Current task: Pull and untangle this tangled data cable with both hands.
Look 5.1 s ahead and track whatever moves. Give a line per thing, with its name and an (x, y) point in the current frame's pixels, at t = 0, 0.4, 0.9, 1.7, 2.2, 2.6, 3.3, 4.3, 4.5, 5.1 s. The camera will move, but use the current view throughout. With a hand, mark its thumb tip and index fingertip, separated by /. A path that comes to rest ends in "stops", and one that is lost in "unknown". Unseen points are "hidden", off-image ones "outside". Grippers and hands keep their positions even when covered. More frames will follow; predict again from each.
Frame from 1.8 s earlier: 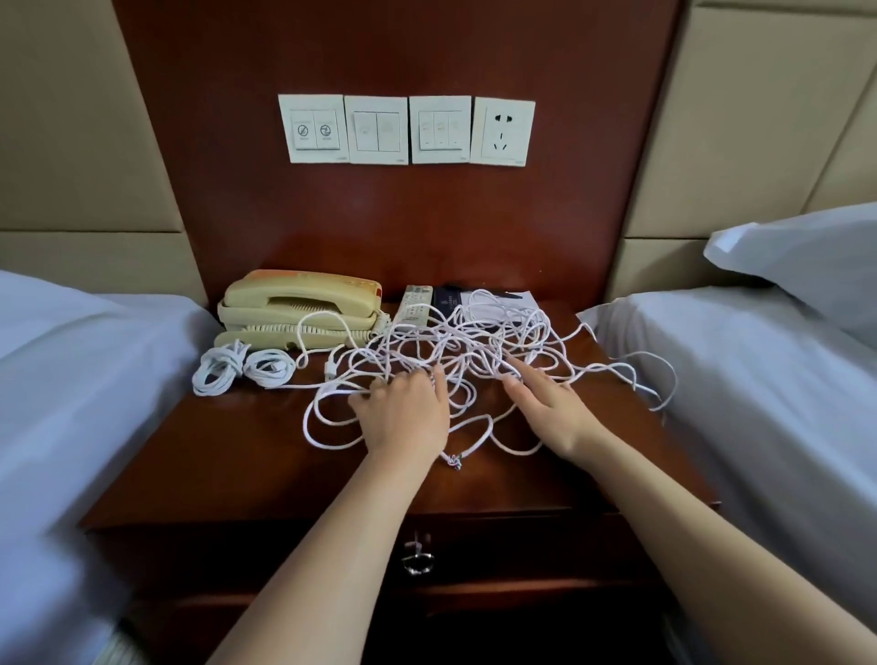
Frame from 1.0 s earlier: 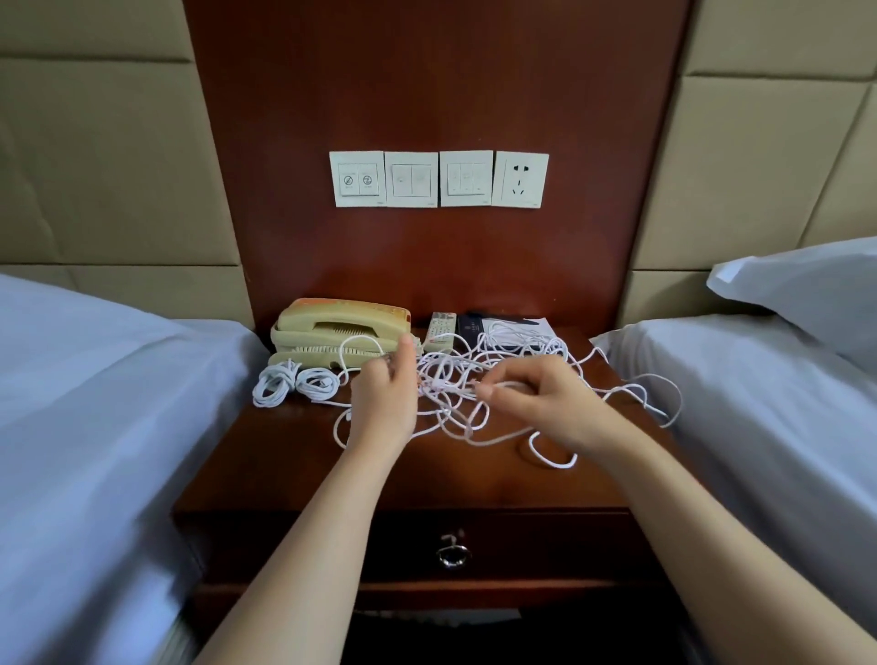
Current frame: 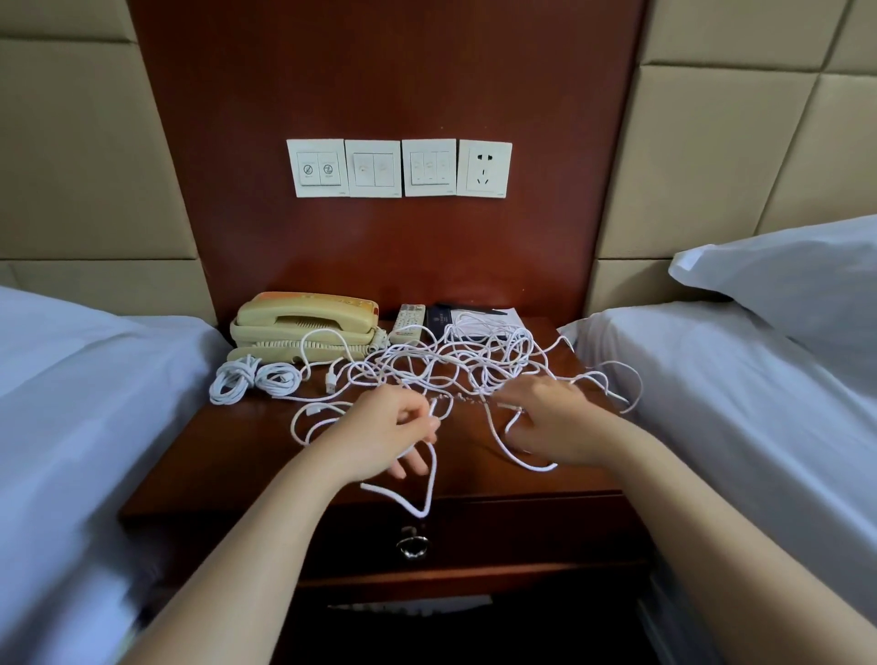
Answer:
white data cable: (459, 411) (448, 418) (467, 390) (481, 396) (472, 398) (439, 417) (452, 439) (409, 460) stops
left hand: (434, 415)/(425, 439) (460, 415)/(434, 446) (396, 368)/(369, 403) (454, 390)/(451, 429) (468, 396)/(439, 442) (387, 341)/(380, 374) (460, 401)/(457, 435) (370, 350)/(373, 384) (348, 362)/(350, 386) (402, 400)/(412, 413)
right hand: (507, 422)/(485, 401) (443, 392)/(467, 420) (538, 344)/(558, 379) (498, 380)/(465, 380) (470, 370)/(503, 396) (417, 427)/(444, 450) (446, 378)/(461, 403) (405, 458)/(417, 496) (398, 465)/(411, 499) (413, 460)/(423, 481)

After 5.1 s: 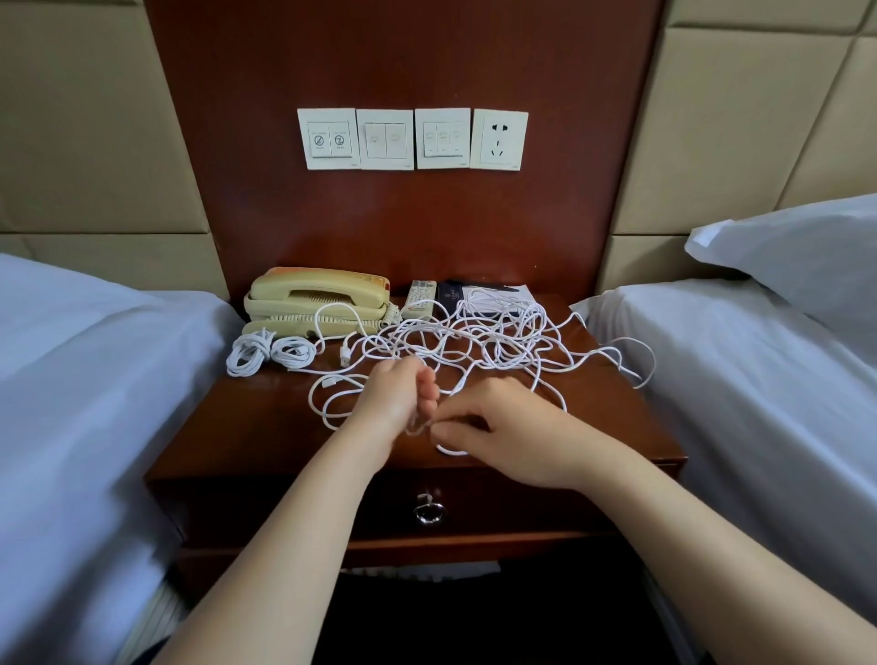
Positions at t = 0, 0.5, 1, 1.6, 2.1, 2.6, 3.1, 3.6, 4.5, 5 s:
white data cable: (425, 422) (469, 402) (460, 389) (432, 400) (422, 425) (482, 411) (441, 407) (430, 427) (480, 414) (441, 399)
left hand: (418, 370)/(429, 383) (475, 349)/(477, 416) (466, 344)/(459, 394) (397, 330)/(420, 347) (398, 336)/(430, 366) (487, 352)/(500, 424) (422, 324)/(439, 361) (386, 323)/(419, 363) (487, 345)/(502, 417) (436, 328)/(454, 368)
right hand: (433, 426)/(443, 447) (460, 383)/(484, 377) (468, 351)/(470, 399) (430, 420)/(444, 457) (424, 428)/(440, 448) (483, 350)/(512, 377) (451, 411)/(473, 454) (447, 427)/(466, 459) (483, 347)/(510, 385) (452, 407)/(467, 454)

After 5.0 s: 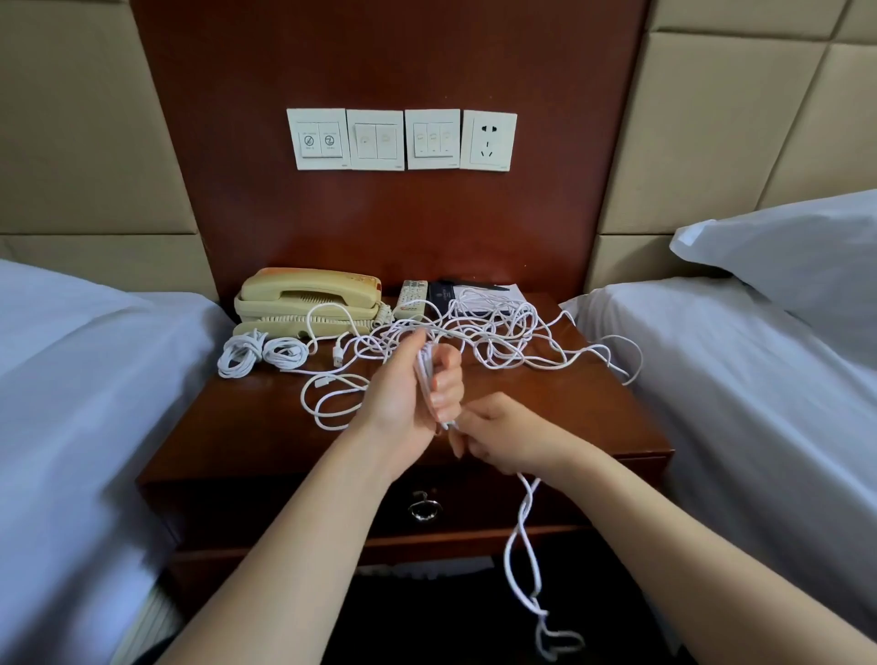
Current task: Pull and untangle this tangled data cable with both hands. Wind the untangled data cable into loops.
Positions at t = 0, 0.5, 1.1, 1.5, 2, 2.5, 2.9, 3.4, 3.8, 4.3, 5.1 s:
white data cable: (436, 398) (416, 422) (490, 421) (452, 398) (404, 405) (464, 435) (476, 403) (429, 388) (419, 388) (401, 389) (433, 401)
left hand: (430, 327)/(449, 367) (376, 321)/(417, 357) (504, 356)/(504, 428) (451, 336)/(459, 385) (368, 322)/(409, 355) (484, 362)/(494, 430) (492, 348)/(482, 420) (421, 332)/(418, 365) (395, 335)/(399, 360) (360, 344)/(372, 363) (429, 341)/(423, 377)
right hand: (446, 405)/(462, 451) (441, 436)/(453, 473) (485, 358)/(519, 387) (472, 391)/(492, 429) (423, 446)/(447, 488) (470, 391)/(503, 407) (478, 368)/(525, 398) (469, 386)/(490, 424) (487, 418)/(501, 438) (491, 376)/(480, 418) (503, 457)/(485, 455)

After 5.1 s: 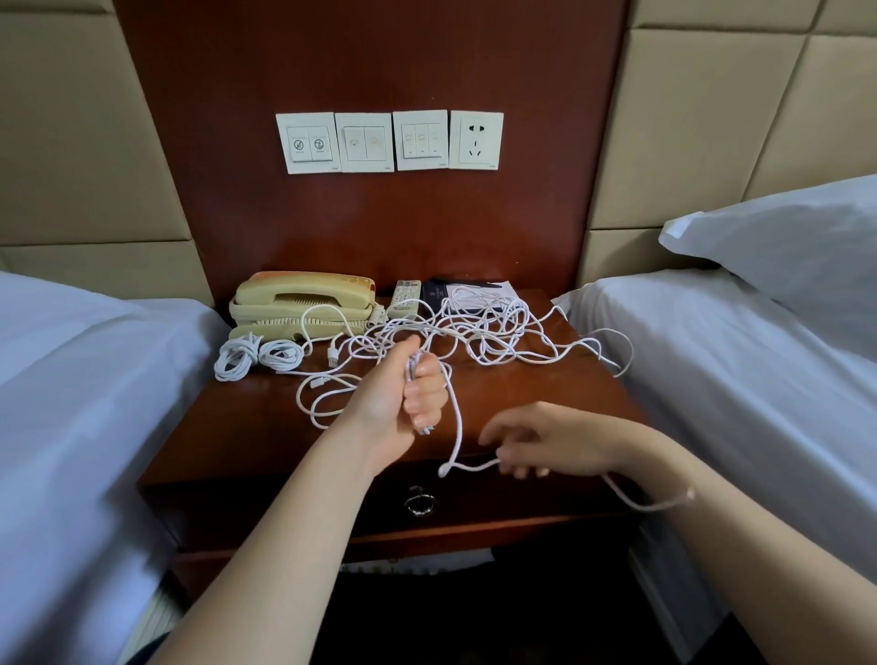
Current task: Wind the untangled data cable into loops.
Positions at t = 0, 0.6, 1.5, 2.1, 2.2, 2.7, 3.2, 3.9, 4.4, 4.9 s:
white data cable: (425, 398) (435, 391) (449, 428) (458, 435) (460, 431) (465, 418) (477, 384) (463, 372) (429, 371) (494, 407)
left hand: (420, 338)/(414, 374) (433, 342)/(431, 378) (459, 364)/(477, 426) (482, 380)/(474, 422) (477, 375)/(472, 413) (435, 344)/(464, 397) (446, 335)/(475, 382) (434, 314)/(452, 374) (396, 315)/(390, 371) (475, 355)/(475, 402)
right hand: (496, 450)/(479, 449) (481, 375)/(495, 408) (455, 404)/(492, 409) (460, 389)/(492, 406) (464, 381)/(486, 403) (453, 365)/(471, 396) (488, 337)/(516, 388) (490, 342)/(504, 380) (426, 422)/(458, 436) (484, 358)/(519, 389)

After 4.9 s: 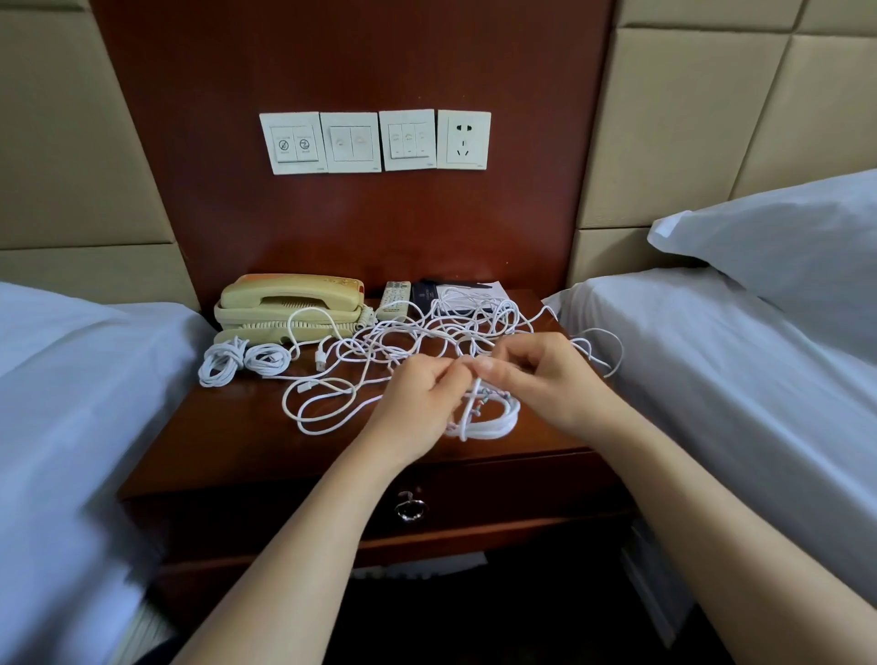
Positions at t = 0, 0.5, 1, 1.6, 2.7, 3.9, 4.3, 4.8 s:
white data cable: (481, 410) (432, 369) (445, 392) (459, 375) (446, 362) (449, 379) (469, 374) (462, 369)
left hand: (462, 358)/(461, 405) (398, 333)/(417, 369) (423, 338)/(413, 389) (442, 325)/(444, 385) (444, 316)/(431, 385) (458, 355)/(471, 383) (461, 351)/(487, 373) (451, 349)/(475, 362)
right hand: (470, 360)/(506, 391) (431, 397)/(442, 433) (448, 375)/(465, 390) (464, 351)/(472, 386) (453, 378)/(456, 383) (470, 360)/(469, 372) (486, 359)/(488, 379) (466, 354)/(476, 360)

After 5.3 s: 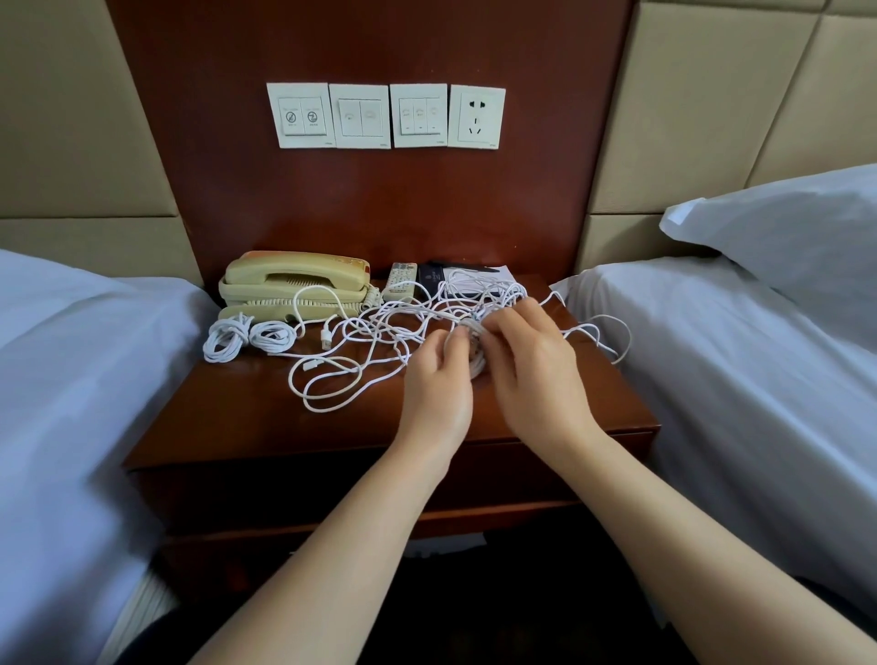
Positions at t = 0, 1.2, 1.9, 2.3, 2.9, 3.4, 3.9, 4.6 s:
white data cable: (473, 348) (467, 341) (408, 336) (314, 311) (254, 280) (278, 300) (306, 337) (297, 333)
left hand: (464, 320)/(485, 341) (447, 333)/(470, 337) (391, 322)/(404, 332) (304, 306)/(312, 309) (274, 329)/(237, 306) (280, 339)/(264, 320) (275, 339)/(260, 313) (281, 339)/(281, 319)
right hand: (484, 327)/(484, 339) (479, 341)/(482, 316) (424, 336)/(433, 316) (320, 299)/(330, 286) (270, 277)/(271, 279) (290, 293)/(291, 294) (314, 320)/(312, 310) (351, 310)/(345, 317)

